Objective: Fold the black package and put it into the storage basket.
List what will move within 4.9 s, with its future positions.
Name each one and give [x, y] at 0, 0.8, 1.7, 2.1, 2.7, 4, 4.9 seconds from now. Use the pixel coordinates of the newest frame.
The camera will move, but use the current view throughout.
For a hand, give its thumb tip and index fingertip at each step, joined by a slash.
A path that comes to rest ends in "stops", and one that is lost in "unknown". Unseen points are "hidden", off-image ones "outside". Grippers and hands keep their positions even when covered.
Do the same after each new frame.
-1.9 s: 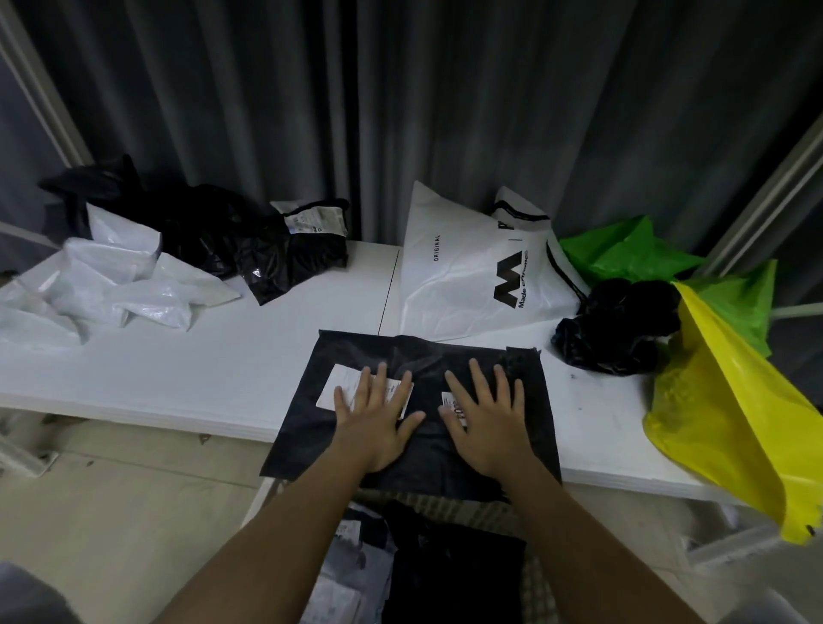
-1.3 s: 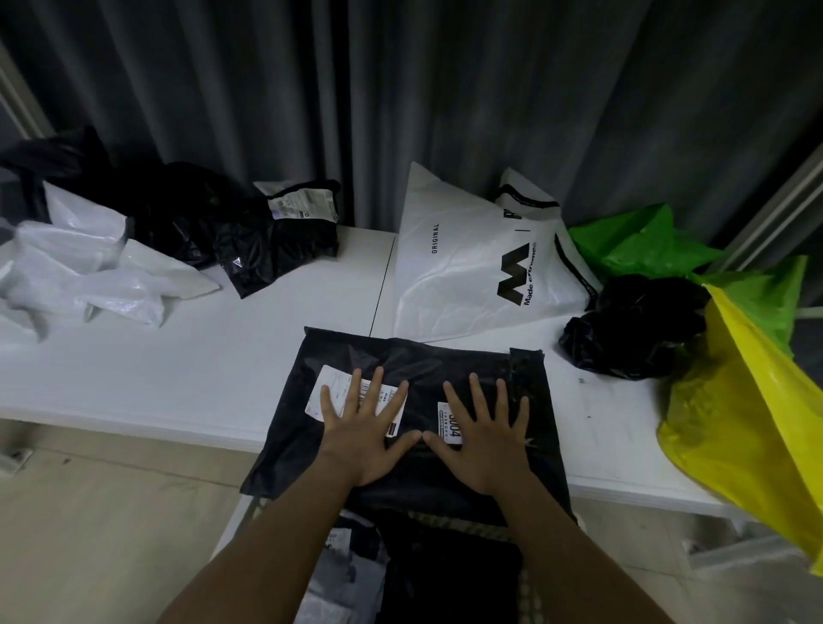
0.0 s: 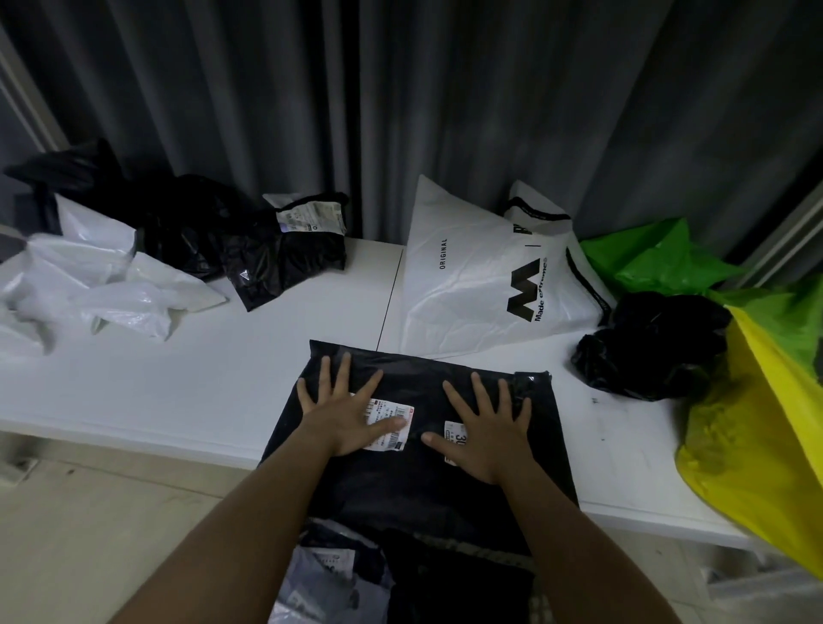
flat black package with two white labels: [422, 440] [419, 433] [425, 423] [420, 427] [433, 487] [421, 538] outside
left hand: [404, 421]/[380, 366] [421, 460]/[408, 405] [302, 438]/[270, 406] [270, 517]/[263, 474] [365, 520]/[370, 471] [290, 520]/[224, 462] [339, 597]/[307, 548]
right hand: [425, 435]/[447, 378] [427, 425]/[456, 368] [501, 447]/[549, 414] [543, 491]/[564, 449] [560, 511]/[518, 480] [493, 572]/[485, 553] [438, 623]/[437, 567]

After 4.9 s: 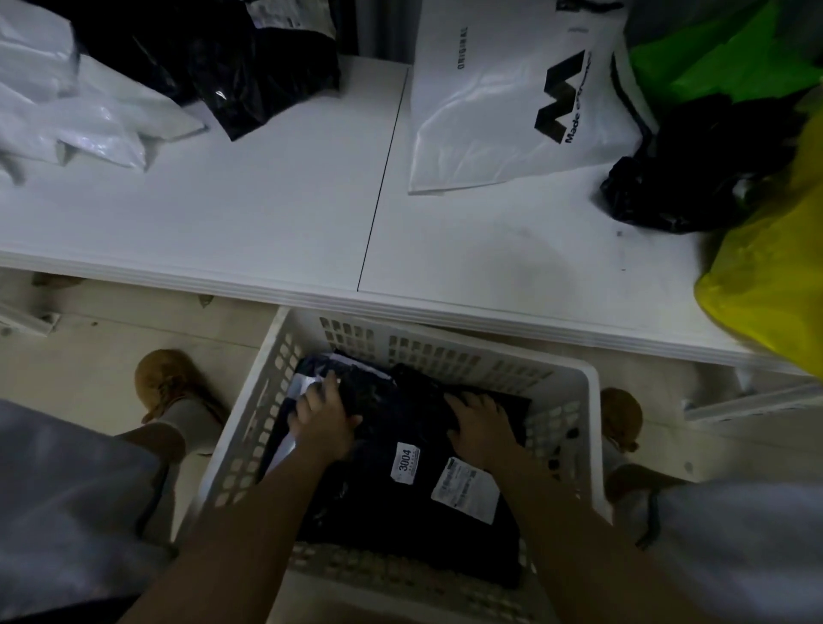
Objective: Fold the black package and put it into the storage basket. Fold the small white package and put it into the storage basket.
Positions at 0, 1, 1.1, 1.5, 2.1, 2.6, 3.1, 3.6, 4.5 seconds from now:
flat black package with two white labels: [411, 473] [427, 415] stops
small white package: [122, 113] [122, 113] [122, 113] [122, 113] [126, 108] [275, 133] [442, 241] [465, 257] [440, 248]
left hand: [358, 409]/[326, 373] [378, 169]/[377, 163] [350, 140]/[351, 136] [171, 116]/[169, 97] [137, 126]/[77, 89] [228, 151]/[231, 133] [414, 224]/[422, 177] [467, 219]/[454, 193] [438, 233]/[438, 193]
right hand: [447, 428]/[446, 389] [409, 210]/[406, 212] [388, 185]/[382, 188] [257, 142]/[255, 156] [210, 144]/[207, 141] [295, 110]/[302, 72] [462, 224]/[460, 222] [480, 232]/[491, 216] [439, 234]/[444, 211]

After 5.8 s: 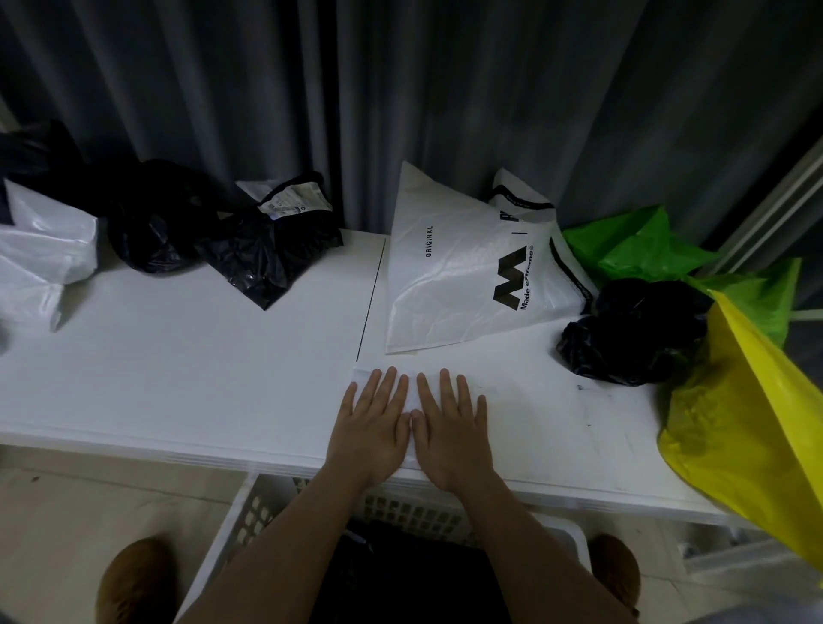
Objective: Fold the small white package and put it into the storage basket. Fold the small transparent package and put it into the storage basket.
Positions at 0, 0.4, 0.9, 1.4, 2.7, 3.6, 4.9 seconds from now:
small transparent package with label: outside outside outside outside outside outside [457, 360]
left hand: [410, 417]/[403, 372] [410, 416]/[404, 370] [408, 408]/[400, 370] [401, 419]/[385, 375] [124, 343]/[139, 324] outside [408, 346]/[433, 371]
right hand: [416, 413]/[422, 369] [418, 415]/[421, 371] [410, 436]/[409, 407] [420, 426]/[417, 391] [188, 354]/[178, 335] [81, 342]/[67, 338] [502, 389]/[501, 374]

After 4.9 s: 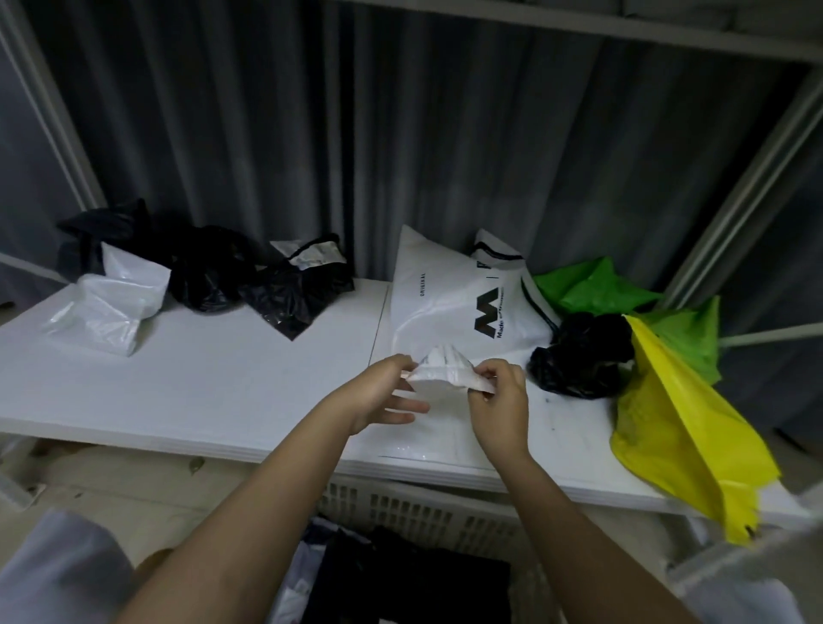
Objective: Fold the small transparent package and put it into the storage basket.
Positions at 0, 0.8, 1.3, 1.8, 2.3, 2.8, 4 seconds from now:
small transparent package with label: [446, 371] [436, 386] [416, 403] [416, 400] [420, 419] [404, 416] [404, 417]
left hand: [408, 351]/[426, 371] [413, 402]/[423, 364] [401, 389]/[397, 387] [379, 360]/[378, 357] [407, 402]/[390, 381] [402, 408]/[393, 389] [390, 406]/[383, 396]
right hand: [477, 386]/[475, 374] [467, 368]/[466, 360] [441, 385]/[436, 371] [447, 395]/[440, 398] [453, 401]/[459, 383] [406, 404]/[414, 377] [410, 413]/[413, 383]

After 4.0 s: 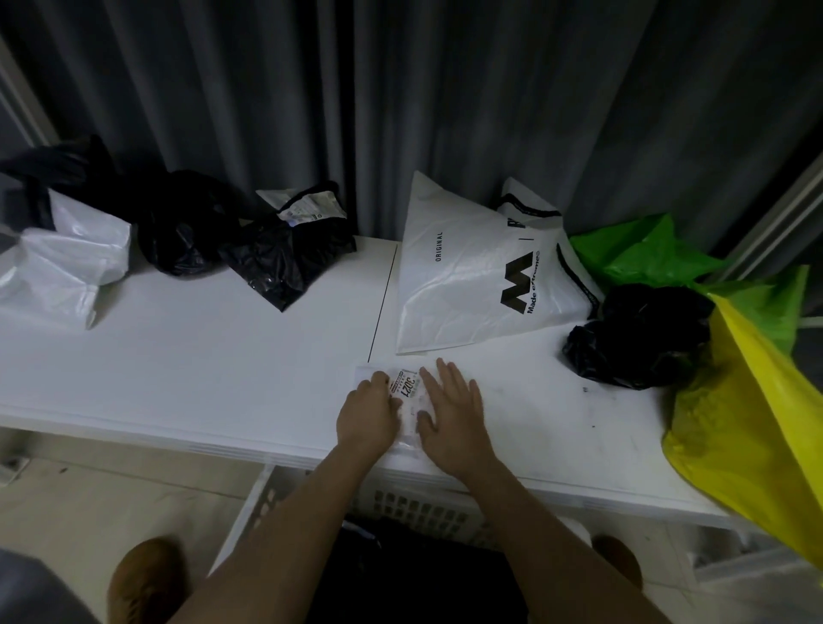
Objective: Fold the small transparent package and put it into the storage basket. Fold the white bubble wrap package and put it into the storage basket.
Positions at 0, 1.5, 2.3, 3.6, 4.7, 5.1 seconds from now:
white bubble wrap package: [68, 260] [68, 260] [64, 252] [107, 294] [446, 358] [444, 402]
left hand: [394, 396]/[386, 382] [117, 333]/[86, 304] [89, 316]/[61, 295] [62, 286]/[27, 255] [353, 385]/[389, 330] [334, 427]/[384, 366]
right hand: [418, 406]/[422, 368] [197, 354]/[188, 330] [176, 320]/[168, 303] [159, 312]/[165, 286] [521, 432]/[518, 418] [505, 491]/[506, 471]

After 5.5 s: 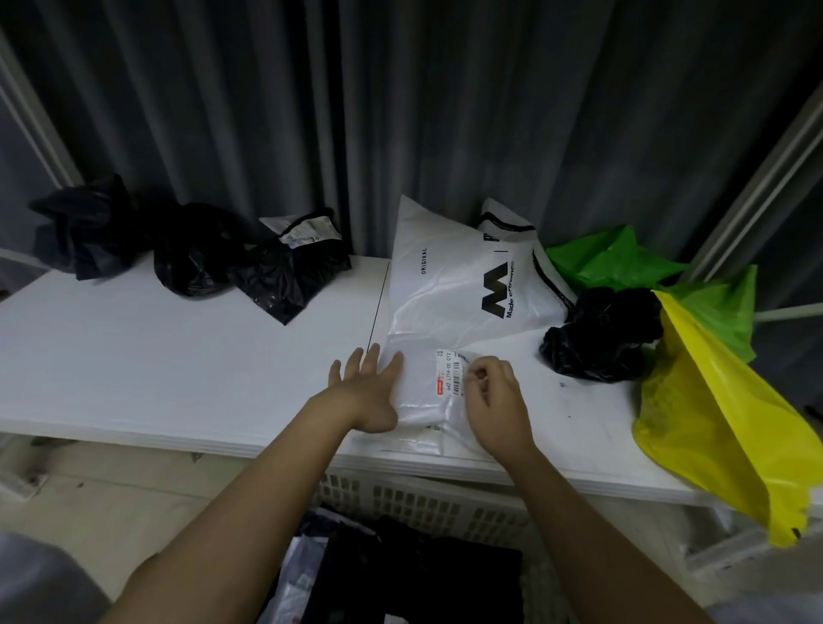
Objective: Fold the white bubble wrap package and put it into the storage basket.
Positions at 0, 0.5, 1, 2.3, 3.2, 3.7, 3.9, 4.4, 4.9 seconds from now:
white bubble wrap package: [431, 390] [432, 392] [425, 396] [423, 405] stops
left hand: [378, 408]/[397, 347] [439, 361]/[441, 332] [419, 383]/[419, 352] [416, 391]/[409, 374] [417, 401]/[411, 376] [417, 394]/[414, 363] [416, 395]/[413, 365] [418, 396]/[413, 368] [354, 383]/[359, 369]
right hand: [470, 377]/[467, 376] [436, 371]/[439, 344] [424, 383]/[420, 355] [418, 394]/[422, 360] [421, 395]/[421, 363] [420, 395]/[420, 365] [419, 395]/[418, 366] [439, 403]/[453, 370] [405, 469]/[393, 413]

